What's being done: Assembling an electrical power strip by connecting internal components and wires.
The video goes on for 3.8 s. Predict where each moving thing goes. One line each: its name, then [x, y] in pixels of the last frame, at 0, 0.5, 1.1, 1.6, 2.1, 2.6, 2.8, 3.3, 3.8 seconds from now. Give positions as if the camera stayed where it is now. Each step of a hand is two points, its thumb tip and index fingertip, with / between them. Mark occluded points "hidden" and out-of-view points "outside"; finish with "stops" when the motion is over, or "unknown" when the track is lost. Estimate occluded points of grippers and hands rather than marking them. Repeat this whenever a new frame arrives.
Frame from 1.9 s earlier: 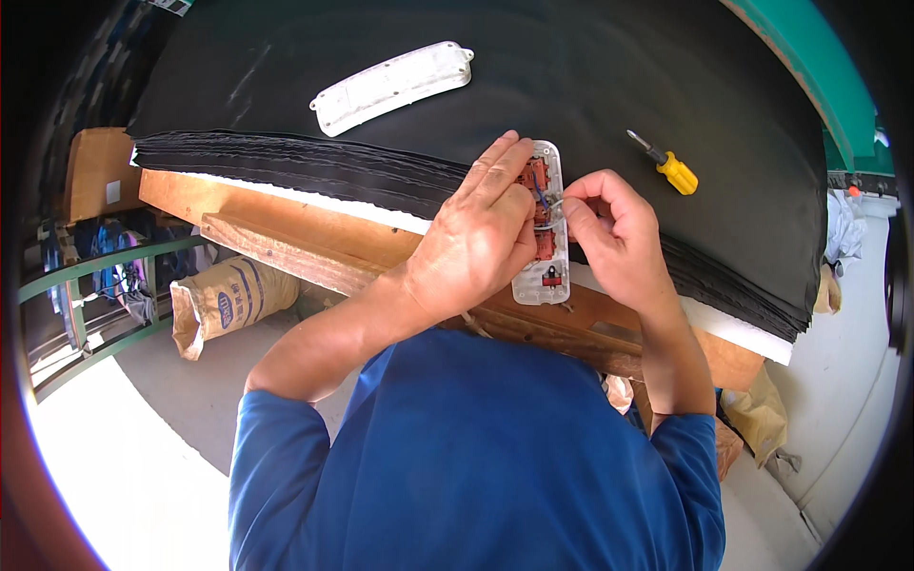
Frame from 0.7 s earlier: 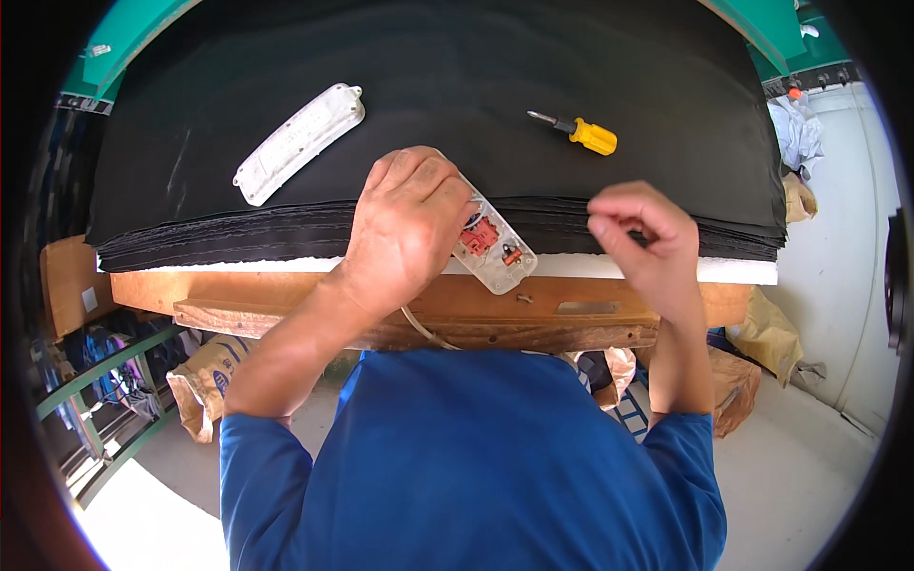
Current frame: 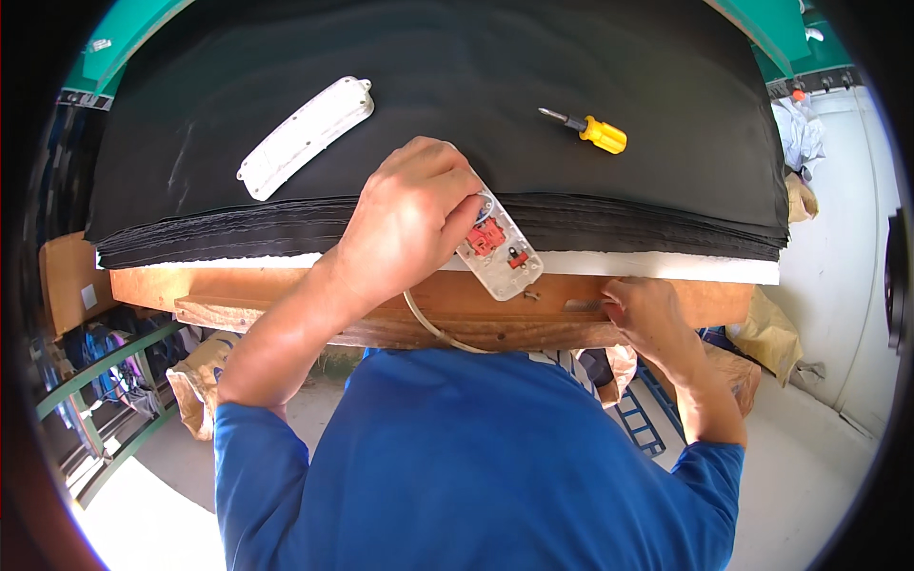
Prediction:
metal utility knife blade: [591, 304] [590, 306] [571, 271] [490, 229] [519, 219] [500, 219] stops
white power cable: [420, 315] [413, 314] [403, 296] [405, 289] [406, 288] [404, 289] [404, 290] [405, 294] hidden
left hand: [470, 203]/[468, 195] [470, 205]/[474, 198] [483, 195]/[482, 188] [491, 186]/[490, 183] [494, 186]/[492, 183] [488, 184]/[493, 176] [489, 186]/[493, 180] [490, 192]/[490, 183] unknown
right hand: [609, 305]/[613, 300] [608, 304]/[610, 299] [601, 289]/[606, 278] [558, 258]/[546, 230] [591, 257]/[577, 230] [565, 250]/[553, 226] stops

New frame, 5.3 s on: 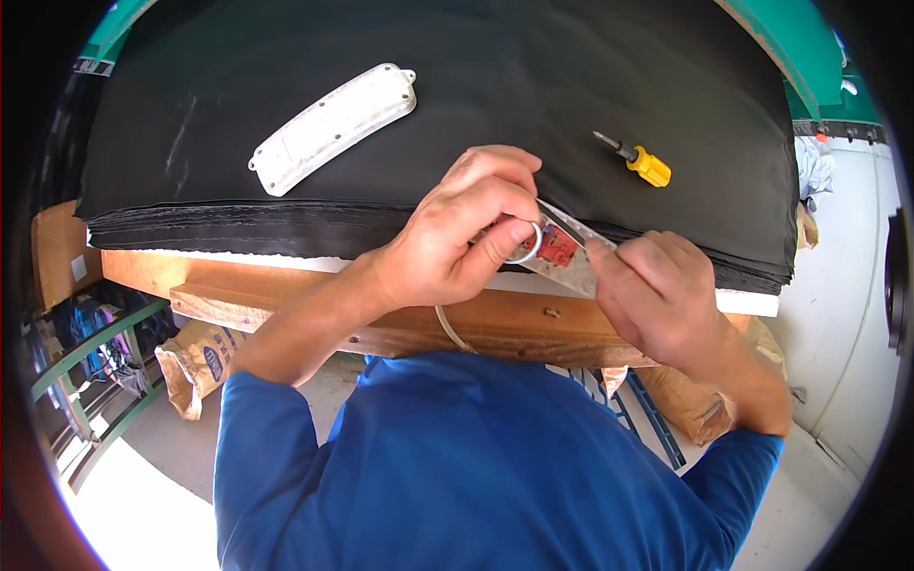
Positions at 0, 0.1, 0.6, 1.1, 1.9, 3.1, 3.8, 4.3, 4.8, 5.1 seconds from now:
metal utility knife blade: [574, 226] [594, 218] [613, 321] [615, 317] [607, 329] [607, 329] hidden hidden hidden hidden
white power cable: [441, 315] [440, 312] [437, 328] [443, 331] [451, 343] [445, 342] stops
left hand: [530, 226]/[530, 221] [513, 209]/[514, 203] [459, 231]/[497, 224] [515, 227]/[521, 219] [517, 231]/[522, 230] [517, 243]/[532, 225] [507, 230]/[513, 227] [520, 241]/[526, 235] [525, 250]/[526, 238] [511, 249]/[519, 237]
right hand: [612, 270]/[602, 245] [624, 268]/[620, 242] [633, 328]/[631, 312] [634, 325]/[637, 310] [591, 281]/[598, 269] [557, 242]/[557, 232] [544, 257]/[553, 242] stops

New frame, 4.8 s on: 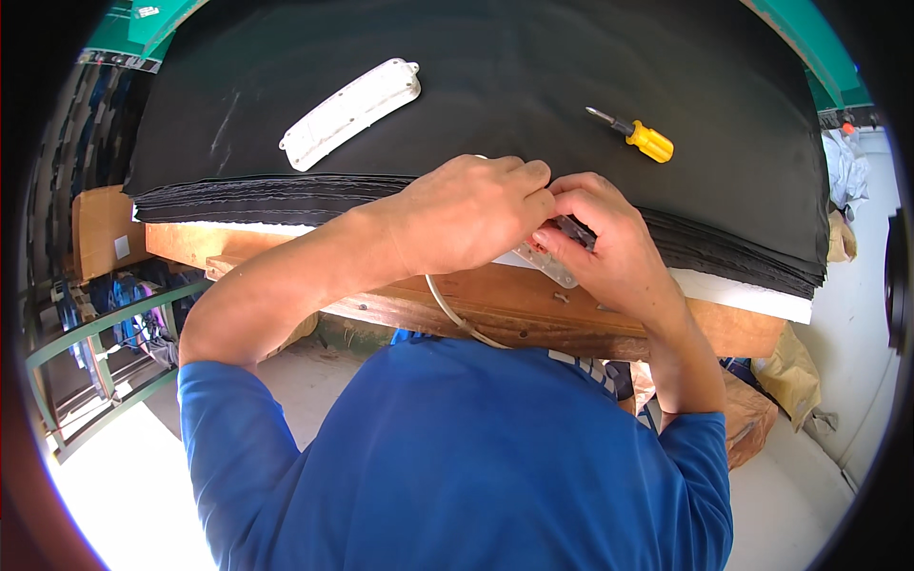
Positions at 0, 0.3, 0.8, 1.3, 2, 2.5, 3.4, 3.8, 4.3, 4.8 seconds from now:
open white power strip with red sockets: [531, 233] [530, 231] [515, 220] [526, 229] [533, 235] [534, 234] [542, 229] [536, 227] [534, 215] [533, 216]
metal utility knife blade: hidden hidden hidden hidden hidden hidden hidden [601, 252] [547, 260] [540, 257]
white power cable: [441, 303] [440, 302] [411, 302] [406, 291] stops
left hand: [522, 224]/[522, 211] [510, 223]/[516, 210] [399, 243]/[397, 241] [510, 219]/[521, 208] [516, 231]/[518, 217] [514, 218]/[525, 211] [505, 220]/[521, 206] [497, 228]/[538, 168] [471, 220]/[488, 159] [476, 223]/[488, 163]
right hand: [539, 233]/[549, 220] [539, 234]/[547, 217] [543, 220]/[544, 209] [548, 223]/[552, 213] [545, 225]/[553, 218] [550, 227]/[554, 218] [654, 319]/[660, 317] [596, 288]/[601, 273] [547, 279]/[547, 272] [538, 276]/[542, 272]

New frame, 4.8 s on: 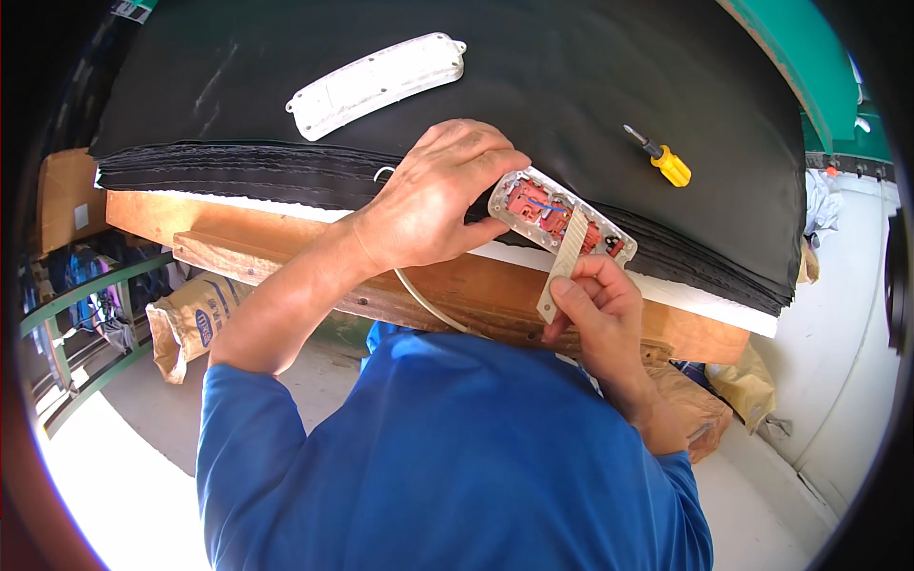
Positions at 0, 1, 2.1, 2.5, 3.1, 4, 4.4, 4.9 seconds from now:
open white power strip with red sockets: [560, 221] [564, 221] [560, 223] [560, 223] [561, 223] [560, 225] [561, 223] [561, 251]
metal utility knife blade: [564, 263] [561, 244] [586, 262] [588, 256] [579, 261] [588, 256] [586, 256] [686, 247]
left hand: [496, 220]/[525, 162] [499, 221]/[525, 164] [495, 222]/[526, 165] [495, 221]/[526, 165] [493, 221]/[526, 165] [495, 221]/[527, 165] [496, 221]/[529, 164] [505, 242]/[537, 187]
right hand: [555, 280]/[556, 276] [546, 259]/[546, 256] [590, 285]/[589, 285] [594, 278]/[593, 279] [581, 283]/[578, 290] [596, 280]/[599, 277] [591, 280]/[598, 284] [677, 267]/[671, 264]

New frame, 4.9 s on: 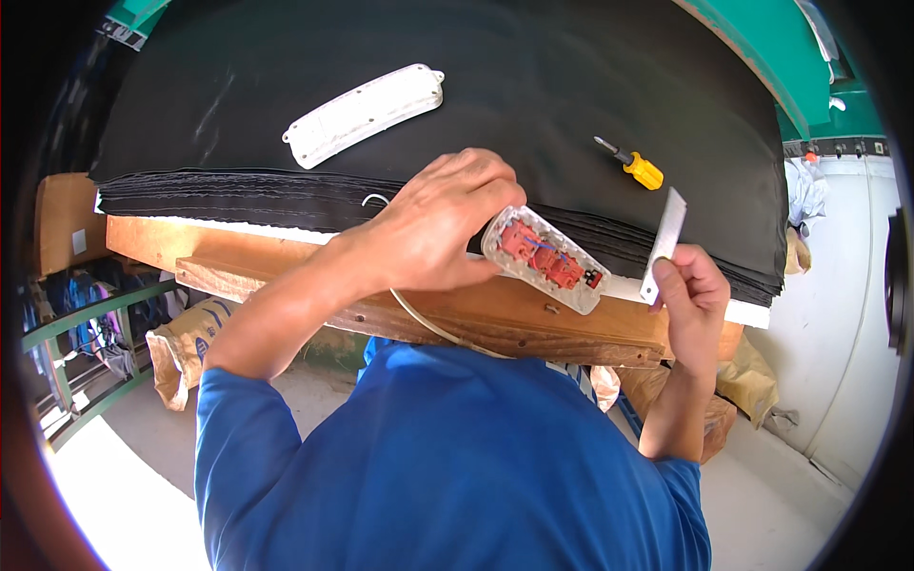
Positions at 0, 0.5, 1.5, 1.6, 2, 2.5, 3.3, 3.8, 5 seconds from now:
open white power strip with red sockets: [544, 258] [501, 304] [551, 277] [551, 266] [557, 250] [557, 250] [545, 250] [544, 264] [537, 258]
metal utility knife blade: [664, 246] [652, 259] [607, 297] [603, 299] [576, 319] stops
left hand: [492, 254]/[518, 201] [474, 281]/[429, 314] [465, 260]/[486, 227] [461, 251]/[488, 219] [524, 244]/[534, 228] [515, 251]/[517, 236] [311, 223]/[324, 211] [512, 260]/[521, 248] [499, 241]/[503, 230]
right hand: [657, 266]/[652, 263] [647, 275]/[642, 275] [598, 323]/[612, 237] [589, 319]/[607, 236] [577, 299]/[611, 234] [571, 296]/[604, 233] [574, 301]/[603, 231] [573, 307]/[587, 232] [569, 300]/[586, 222]

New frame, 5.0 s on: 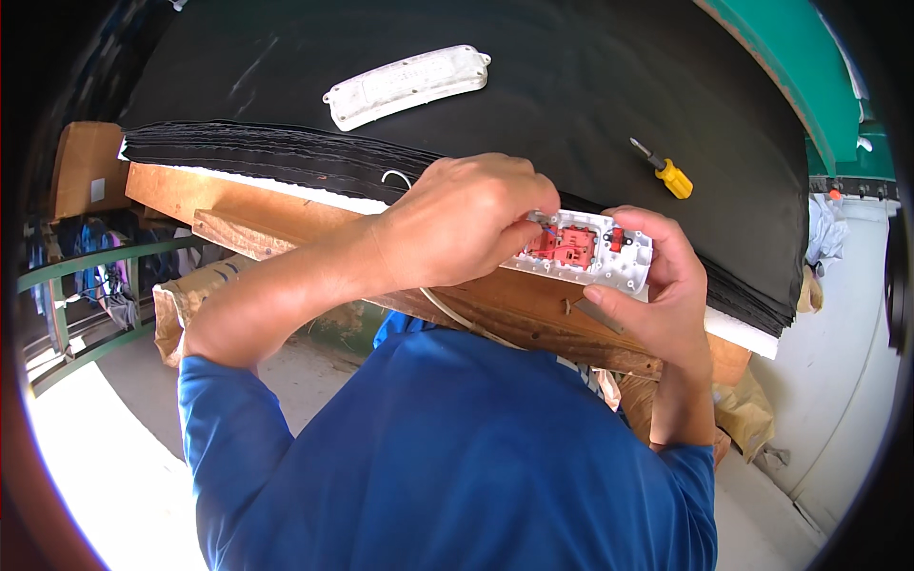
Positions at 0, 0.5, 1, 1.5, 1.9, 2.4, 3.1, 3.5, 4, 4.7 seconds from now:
left hand: [526, 226]/[531, 215] [522, 236]/[527, 224] [516, 237]/[526, 230] [468, 177]/[464, 173] [518, 230]/[515, 218] [520, 239]/[531, 225] [520, 232]/[516, 229] [517, 251]/[522, 232] [523, 229]/[530, 224] [520, 268]/[545, 195]
right hand: [588, 294]/[613, 217] [584, 290]/[606, 215] [581, 296]/[601, 217] [598, 293]/[623, 215] [592, 295]/[620, 217] [576, 299]/[606, 232] [584, 304]/[617, 232] [574, 302]/[608, 237] [577, 302]/[614, 231] [594, 291]/[628, 211]

